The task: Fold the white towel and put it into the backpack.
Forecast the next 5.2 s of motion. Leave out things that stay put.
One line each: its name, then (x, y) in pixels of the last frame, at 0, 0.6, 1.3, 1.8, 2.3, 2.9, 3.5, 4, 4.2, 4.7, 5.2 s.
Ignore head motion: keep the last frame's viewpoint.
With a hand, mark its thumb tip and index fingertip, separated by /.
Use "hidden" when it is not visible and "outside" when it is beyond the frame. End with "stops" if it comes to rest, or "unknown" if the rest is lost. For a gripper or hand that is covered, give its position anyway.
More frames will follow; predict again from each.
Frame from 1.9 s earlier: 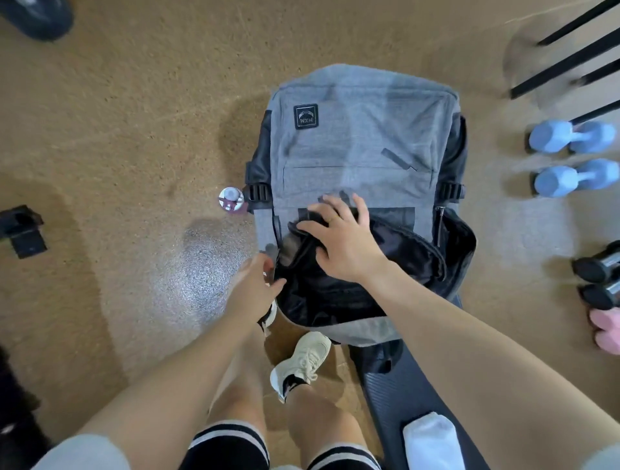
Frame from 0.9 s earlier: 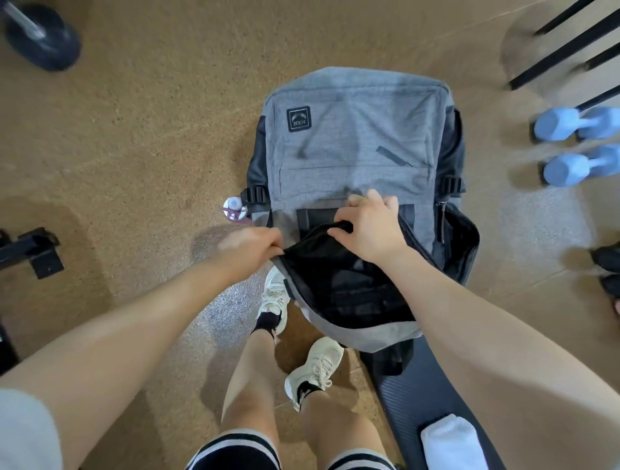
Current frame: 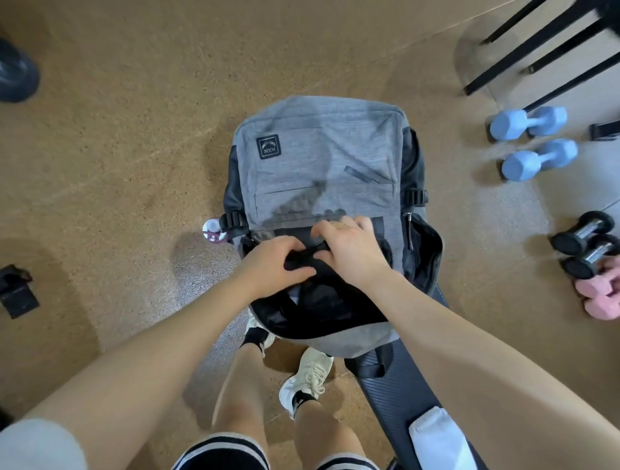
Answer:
gray backpack: (327, 218) (338, 218) (341, 217) (341, 217) (341, 217) (341, 217) (328, 211) (358, 198) (352, 200) (345, 207) (347, 213)
white towel: (441, 442) (441, 442) (441, 442) (441, 442) (436, 441) (415, 293) (385, 265) (380, 243) (355, 217) (354, 218) (367, 225)
left hand: (313, 268)/(308, 250) (315, 139)/(310, 142) (345, 218)/(345, 218) (436, 374)/(437, 375) (424, 371)/(420, 371) (362, 235)/(368, 211) (349, 222)/(361, 180) (370, 173)/(377, 160) (366, 169)/(375, 156) (361, 180)/(369, 170) (366, 223)/(375, 205)
right hand: (314, 247)/(314, 228) (389, 157)/(390, 142) (382, 293)/(375, 279) (457, 442)/(466, 417) (433, 438)/(439, 419) (415, 274)/(430, 270) (387, 244)/(401, 247) (386, 218)/(391, 229) (363, 191)/(374, 202) (362, 235)/(366, 236) (406, 271)/(408, 263)

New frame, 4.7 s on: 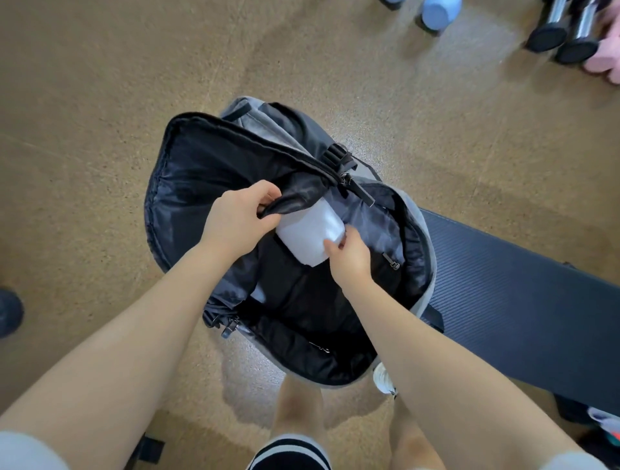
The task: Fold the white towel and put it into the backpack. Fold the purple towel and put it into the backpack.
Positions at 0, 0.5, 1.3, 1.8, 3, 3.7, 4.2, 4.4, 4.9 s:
gray backpack: (289, 237) (297, 239) (375, 291) stops
white towel: (310, 231) (323, 227) stops
left hand: (277, 213)/(278, 195) (313, 246)/(310, 217) outside outside outside outside outside outside outside
right hand: (326, 241)/(333, 235) (381, 261)/(381, 243) outside outside outside outside outside outside outside

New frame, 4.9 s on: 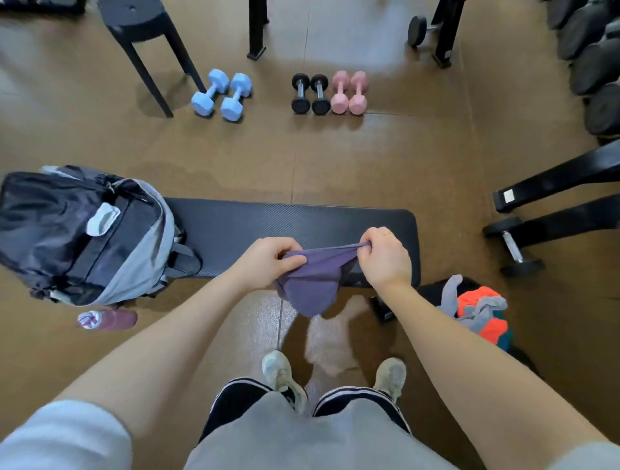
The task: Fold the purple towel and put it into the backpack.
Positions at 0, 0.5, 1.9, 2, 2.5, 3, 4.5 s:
purple towel: (315, 276) (300, 277) (287, 242) (287, 241) (287, 241) (309, 236) (316, 249)
left hand: (302, 258)/(299, 265) (253, 233)/(249, 238) (308, 266)/(305, 256) (318, 267)/(315, 262) (345, 289)/(338, 278) (378, 262)/(374, 270) (265, 228)/(264, 232)
right hand: (368, 242)/(363, 246) (328, 232)/(327, 236) (351, 261)/(354, 263) (353, 258)/(354, 262) (348, 264)/(352, 265) (387, 221)/(385, 221) (264, 212)/(262, 212)

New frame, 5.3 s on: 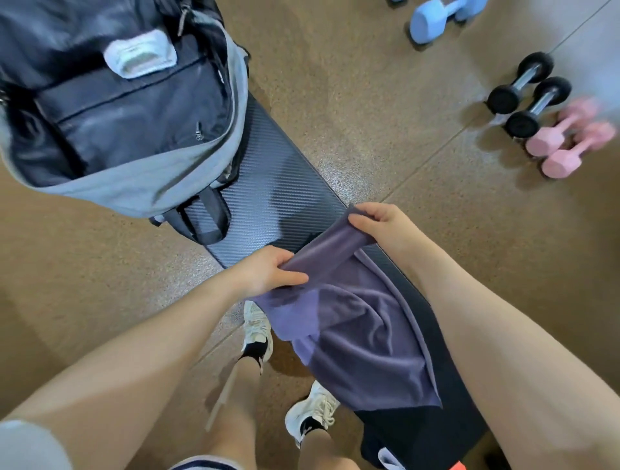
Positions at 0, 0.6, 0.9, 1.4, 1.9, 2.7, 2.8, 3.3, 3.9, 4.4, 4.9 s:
purple towel: (349, 320) (377, 386) outside outside (339, 301) (303, 257) (303, 257) (314, 268) (321, 300) (314, 276) (315, 286)
left hand: (310, 278)/(286, 279) (327, 409)/(319, 425) outside outside (242, 239)/(232, 257) (311, 334)/(315, 332) (321, 356)/(323, 351) (329, 408)/(337, 397) (404, 451)/(396, 446) (418, 424)/(404, 389) (387, 419)/(386, 411)
right hand: (350, 220)/(343, 222) (527, 381)/(507, 362) outside outside (412, 211)/(405, 214) (391, 362)/(385, 366) (382, 384)/(381, 400) (387, 403)/(388, 407) (464, 436)/(458, 427) (474, 402)/(477, 392) (444, 386)/(442, 388)

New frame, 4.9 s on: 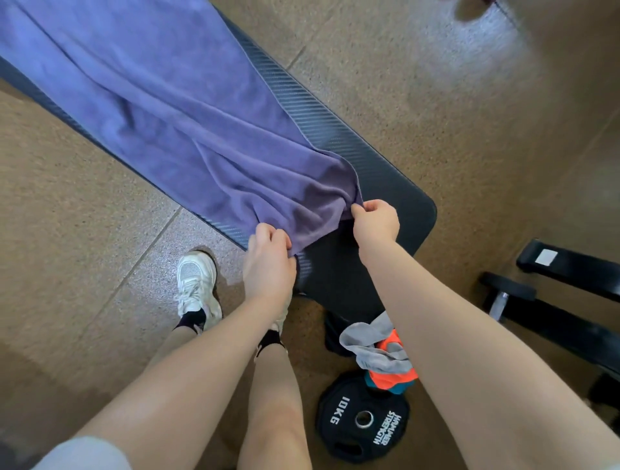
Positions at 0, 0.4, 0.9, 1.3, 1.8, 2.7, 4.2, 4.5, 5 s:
purple towel: (179, 121) (196, 111) (236, 141) (242, 161) (242, 161) (196, 119) (244, 163) (254, 182) (251, 184)
left hand: (287, 250)/(285, 243) (244, 251)/(251, 244) (343, 324)/(355, 293) (137, 138)/(149, 137) (63, 24)/(53, 27) outside (272, 238)/(253, 244) (254, 99)/(273, 90) (246, 45)/(241, 36)
right hand: (356, 204)/(355, 208) (418, 195)/(413, 191) (431, 207)/(433, 199) (226, 72)/(222, 76) outside outside (362, 163)/(365, 167) (360, 170)/(365, 166) (376, 164)/(372, 160)

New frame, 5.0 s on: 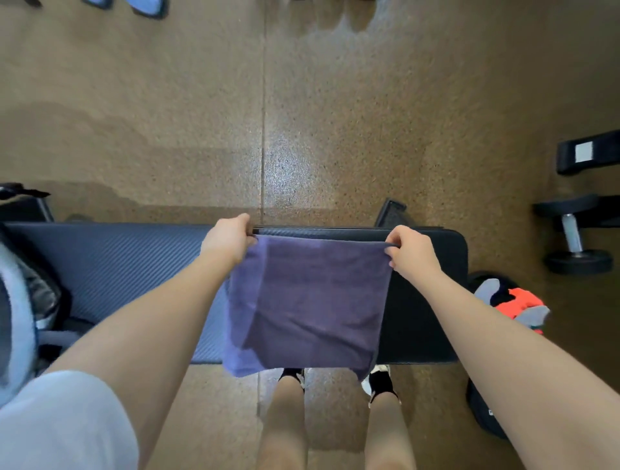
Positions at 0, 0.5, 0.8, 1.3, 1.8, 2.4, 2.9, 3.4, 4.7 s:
purple towel: (308, 302) (328, 168) (332, 244) (327, 303) (326, 291) (328, 288) (322, 285) (312, 284) (312, 283)
left hand: (251, 237)/(243, 233) (232, 208)/(219, 198) (250, 301)/(247, 294) (245, 398)/(250, 388) (253, 275)/(256, 280) (304, 309)/(295, 267) (314, 321)/(307, 262) (340, 319)/(359, 281) (268, 301)/(255, 307)
right hand: (392, 246)/(387, 246) (473, 201)/(460, 196) (430, 301)/(417, 300) (415, 396)/(414, 398) (405, 283)/(399, 282) (310, 306)/(316, 273) (382, 297)/(397, 272) (372, 306)/(380, 292) (303, 319)/(300, 267)

